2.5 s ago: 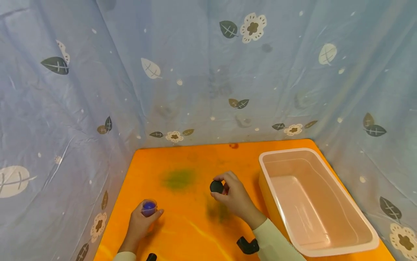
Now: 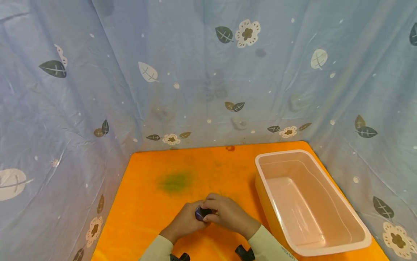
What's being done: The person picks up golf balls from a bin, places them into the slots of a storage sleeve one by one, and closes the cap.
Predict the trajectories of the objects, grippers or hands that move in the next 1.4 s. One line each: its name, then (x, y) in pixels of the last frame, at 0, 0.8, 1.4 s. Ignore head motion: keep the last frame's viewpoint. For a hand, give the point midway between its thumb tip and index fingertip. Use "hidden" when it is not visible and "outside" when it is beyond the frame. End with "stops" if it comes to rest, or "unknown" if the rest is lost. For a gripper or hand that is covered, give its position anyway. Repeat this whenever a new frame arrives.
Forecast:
clear golf ball storage sleeve: (200, 215) (209, 212) (208, 216)
right hand: (203, 216) (227, 199) unknown

